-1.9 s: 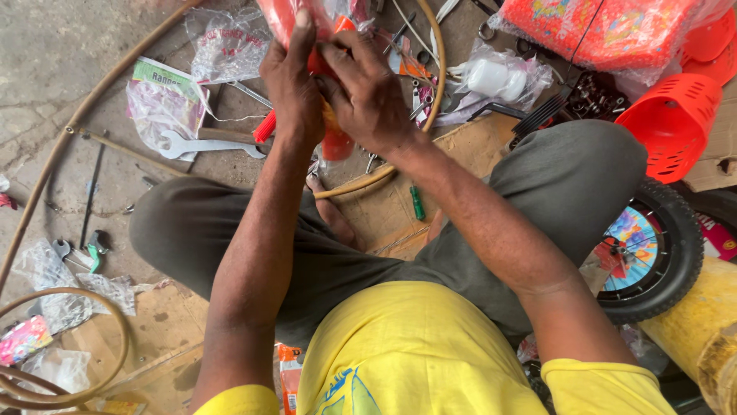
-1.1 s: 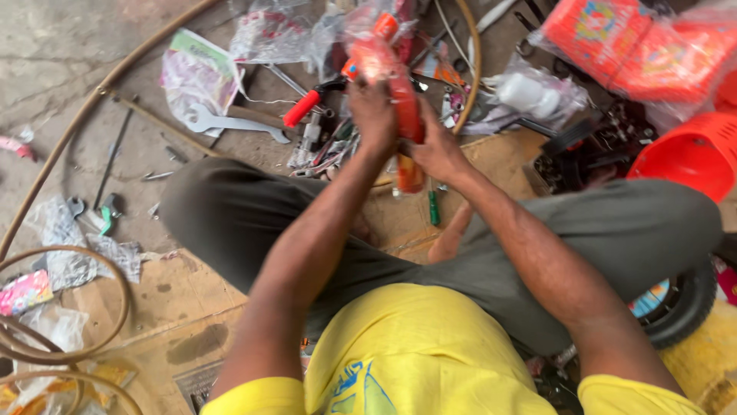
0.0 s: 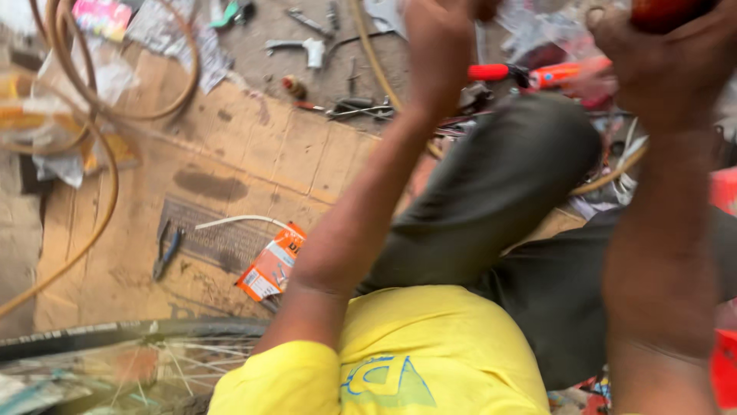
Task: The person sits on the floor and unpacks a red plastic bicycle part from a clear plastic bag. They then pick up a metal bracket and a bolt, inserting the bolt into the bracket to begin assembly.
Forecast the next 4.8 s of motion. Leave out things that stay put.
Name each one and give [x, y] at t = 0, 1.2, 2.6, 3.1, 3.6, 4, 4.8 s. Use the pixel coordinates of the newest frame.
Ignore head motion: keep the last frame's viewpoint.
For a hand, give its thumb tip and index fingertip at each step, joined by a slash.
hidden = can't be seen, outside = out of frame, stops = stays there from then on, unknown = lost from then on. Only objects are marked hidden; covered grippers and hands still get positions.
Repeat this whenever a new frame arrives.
plastic-wrapped red and silver mudguard: [668, 14] [405, 14] outside [627, 158] outside stops
right hand: [589, 40]/[626, 7] [525, 87]/[501, 26] outside [571, 161]/[619, 159] [723, 178]/[712, 169] [705, 178]/[709, 170] [616, 167]/[649, 126]

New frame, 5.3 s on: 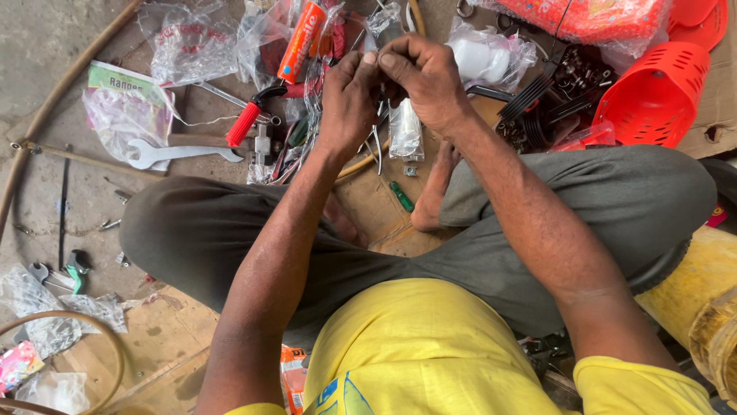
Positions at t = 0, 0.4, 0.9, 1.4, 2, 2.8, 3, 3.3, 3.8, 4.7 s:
plastic-wrapped red and silver mudguard: [402, 115] [402, 115] [402, 115] [402, 115] [402, 115] [327, 45] [262, 64] [272, 57] [299, 64] [306, 73]
left hand: [369, 52]/[378, 77] [371, 52]/[383, 73] [375, 56]/[384, 71] [376, 59]/[384, 78] [381, 56]/[383, 74] [363, 52]/[356, 52] [333, 47]/[340, 55] [340, 54]/[349, 64] [357, 59]/[364, 55] [366, 59]/[373, 59]
right hand: [385, 60]/[381, 63] [386, 69]/[383, 65] [388, 72]/[385, 69] [393, 69]/[390, 70] [411, 107]/[409, 104] [387, 100]/[390, 95] [398, 72]/[399, 64] [384, 76]/[385, 71] [387, 86]/[382, 73] [385, 78]/[381, 58]

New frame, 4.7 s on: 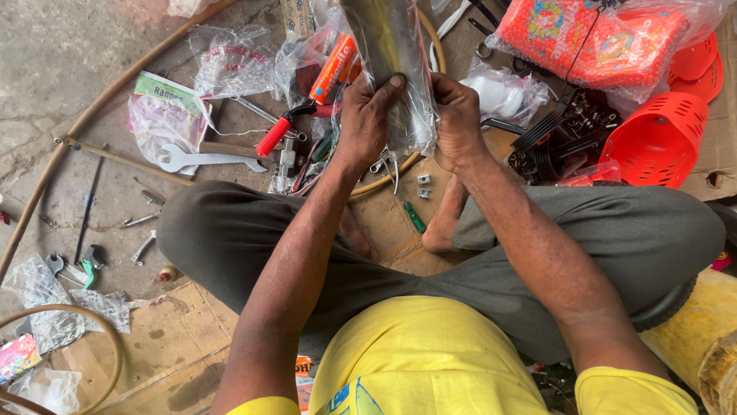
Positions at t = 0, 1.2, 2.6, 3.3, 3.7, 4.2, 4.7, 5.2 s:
plastic-wrapped red and silver mudguard: [394, 63] [377, 64] [441, 38] [387, 8] [372, 30] [361, 43] [379, 59] [367, 62]
black wire mudguard stay: [583, 46] [583, 46] [583, 46] [595, 68] outside [387, 90] [402, 102] [398, 107]
left hand: [400, 78]/[404, 79] [396, 79]/[404, 92] [387, 77]/[388, 84] [386, 82]/[387, 90] [385, 88]/[389, 102] [397, 93]/[405, 99] [409, 94]/[415, 107] [403, 81]/[411, 113]
right hand: [414, 96]/[412, 79] [414, 97]/[411, 88] [465, 88]/[456, 70] [600, 38]/[595, 45] outside [405, 99]/[410, 85] [420, 100]/[432, 94] [415, 99]/[425, 105]

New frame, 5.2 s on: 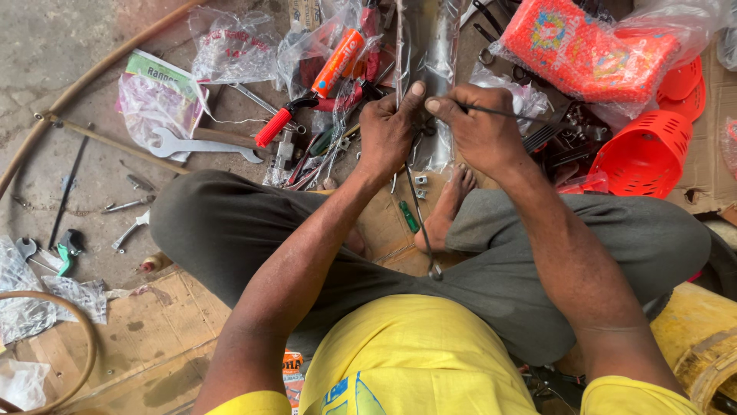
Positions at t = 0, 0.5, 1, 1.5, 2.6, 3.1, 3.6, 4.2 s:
plastic-wrapped red and silver mudguard: [426, 67] [424, 72] [338, 79] hidden [286, 163] [289, 155] [299, 144] [300, 158]
black wire mudguard stay: [426, 113] [433, 106] [458, 75] hidden hidden [376, 117] stops
left hand: [419, 86]/[423, 118] [414, 99]/[418, 107] [304, 55]/[315, 66] unknown
right hand: [430, 104]/[438, 111] [440, 90]/[438, 102] [457, 66]/[454, 82] [396, 96]/[395, 127] [302, 114]/[303, 113] [340, 153]/[343, 151] [342, 146]/[340, 142] [348, 141]/[343, 142]

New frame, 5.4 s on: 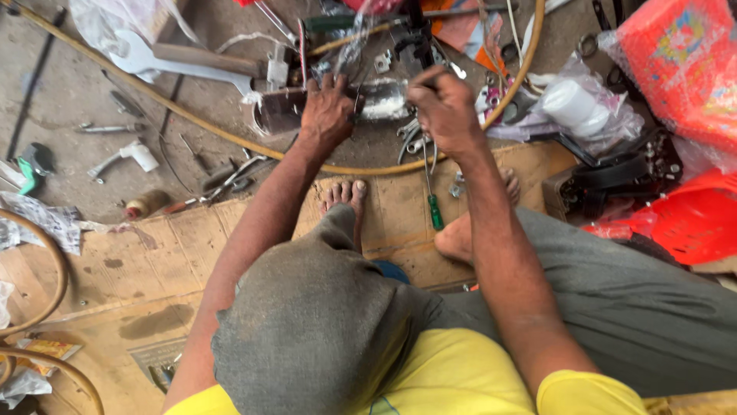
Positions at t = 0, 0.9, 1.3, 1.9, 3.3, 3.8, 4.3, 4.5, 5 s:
plastic-wrapped red and silver mudguard: [334, 106] [333, 109] [335, 112] [352, 129] [353, 126] [358, 128] [360, 125] [358, 129] [355, 130]
black wire mudguard stay: [409, 86] [371, 94] [374, 98] [371, 103] [363, 110] [366, 115] [362, 108] stops
left hand: [347, 112]/[351, 107] [356, 114]/[356, 107] [358, 126]/[363, 104] [342, 98]/[337, 107] [356, 114]/[347, 115] [353, 114]/[347, 116] stops
right hand: [416, 85]/[418, 91] [406, 93]/[405, 95] [419, 101]/[410, 103] [410, 99]/[408, 103] [368, 116]/[365, 108] stops

